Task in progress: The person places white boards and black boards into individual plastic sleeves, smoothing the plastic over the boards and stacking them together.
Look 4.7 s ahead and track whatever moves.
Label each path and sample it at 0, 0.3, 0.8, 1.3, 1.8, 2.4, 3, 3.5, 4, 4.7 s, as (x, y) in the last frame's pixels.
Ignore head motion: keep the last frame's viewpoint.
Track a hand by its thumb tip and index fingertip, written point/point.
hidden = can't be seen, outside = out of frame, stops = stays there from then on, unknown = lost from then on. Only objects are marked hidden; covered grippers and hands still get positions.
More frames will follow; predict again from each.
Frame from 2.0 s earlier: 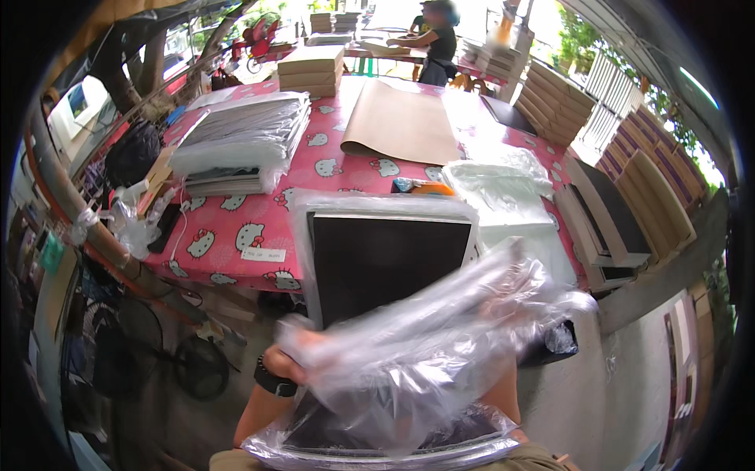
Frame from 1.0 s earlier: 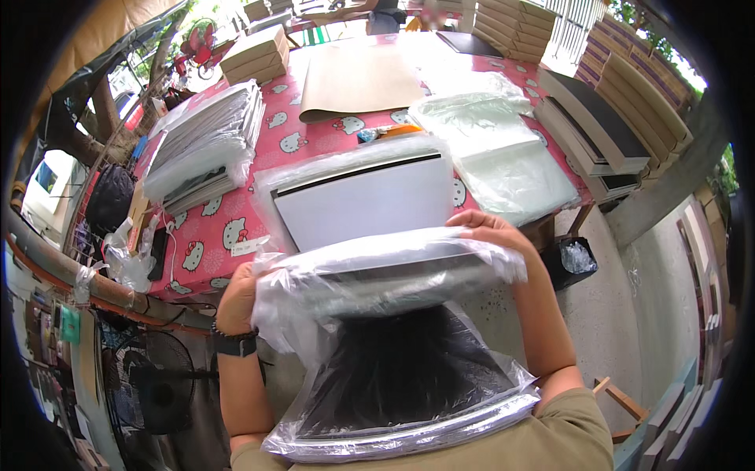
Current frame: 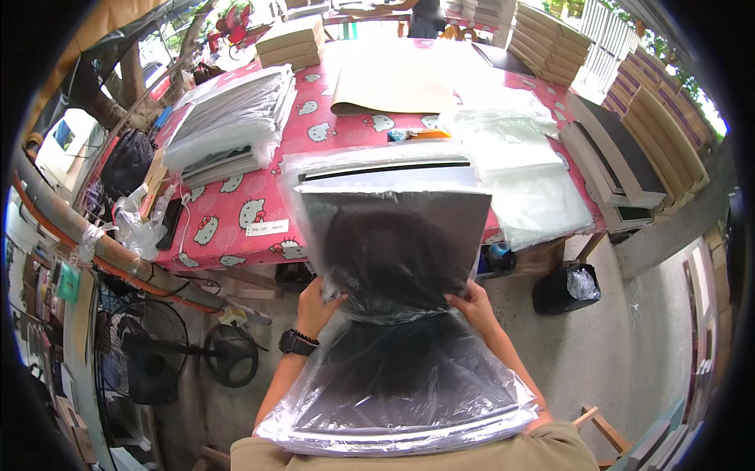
black board with white back: (395, 250) (402, 357) (389, 363) (393, 378) stops
clear plastic sleeve: (395, 253) (401, 359) (387, 365) (393, 380) stops
clear plastic sleeve: hidden hidden hidden hidden hidden (389, 271) (390, 276) (374, 294) (374, 306) (433, 310)
bunch of clear plastic sleeves: hidden hidden (293, 310) (345, 254) (361, 251) (363, 273) (376, 271) (315, 292) (363, 305) (286, 313)
left hand: (343, 300)/(331, 283) (333, 328)/(339, 324) (292, 282)/(292, 277) (334, 221)/(355, 183) (372, 235)/(379, 237) (349, 234)/(375, 242) (387, 276)/(389, 252) (320, 290)/(321, 289) (376, 334)/(378, 305) (270, 315)/(304, 307)
right hand: (450, 299)/(450, 283) (458, 322)/(453, 316) (421, 359)/(389, 351) (397, 253)/(396, 252) (392, 246)/(394, 251) (421, 223)/(418, 237) (402, 244)/(406, 243) (465, 215)/(456, 248) (385, 280)/(388, 280) (491, 255)/(467, 246)

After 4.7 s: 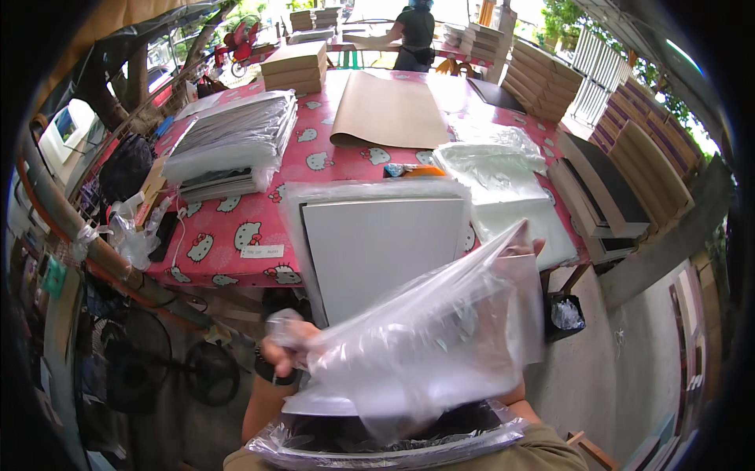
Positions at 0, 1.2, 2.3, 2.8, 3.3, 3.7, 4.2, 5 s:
white board with black back: (383, 257) (394, 280) (392, 381) (397, 364) (401, 376) (404, 381) hidden hidden
stack of black boards: hidden (390, 210) (390, 210) (383, 268) (377, 267) (380, 285) (606, 244) (456, 306)
stack of plastic-sleeved boards: (387, 445) (387, 445) (387, 445) (387, 445) (389, 436) (385, 440) (386, 327) (371, 264)
clear plastic sleeve: (431, 336) (393, 273) (391, 384) (397, 366) (401, 378) (405, 383) hidden hidden
bunch of clear plastic sleeves: (287, 332) (271, 229) (304, 321) (306, 338) (309, 357) (305, 356) (309, 348) (314, 340)
left hand: (270, 332)/(304, 328) (300, 236)/(295, 236) (318, 333)/(315, 318) (313, 371)/(317, 347) (322, 373)/(330, 364) (331, 374)/(334, 365) (335, 339)/(326, 319) (336, 349)/(321, 343)
right hand: (486, 288)/(463, 278) (485, 236)/(484, 241) (442, 326)/(445, 323) (396, 226)/(396, 202) (399, 231)/(399, 200) (395, 271)/(403, 240) (701, 313)/(710, 308) (522, 280)/(538, 247)

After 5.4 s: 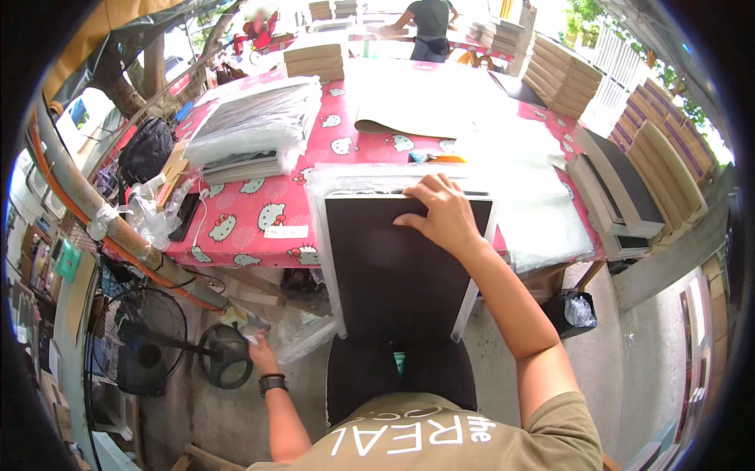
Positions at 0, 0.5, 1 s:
stack of black boards: (401, 266) (407, 264) (416, 235)
bunch of clear plastic sleeves: (283, 339) (223, 306) (412, 280)
left hand: (261, 334)/(262, 330) (211, 292)/(230, 254) (405, 267)/(420, 253)
right hand: (406, 219)/(416, 195) (427, 237)/(433, 207) (437, 273)/(435, 273)

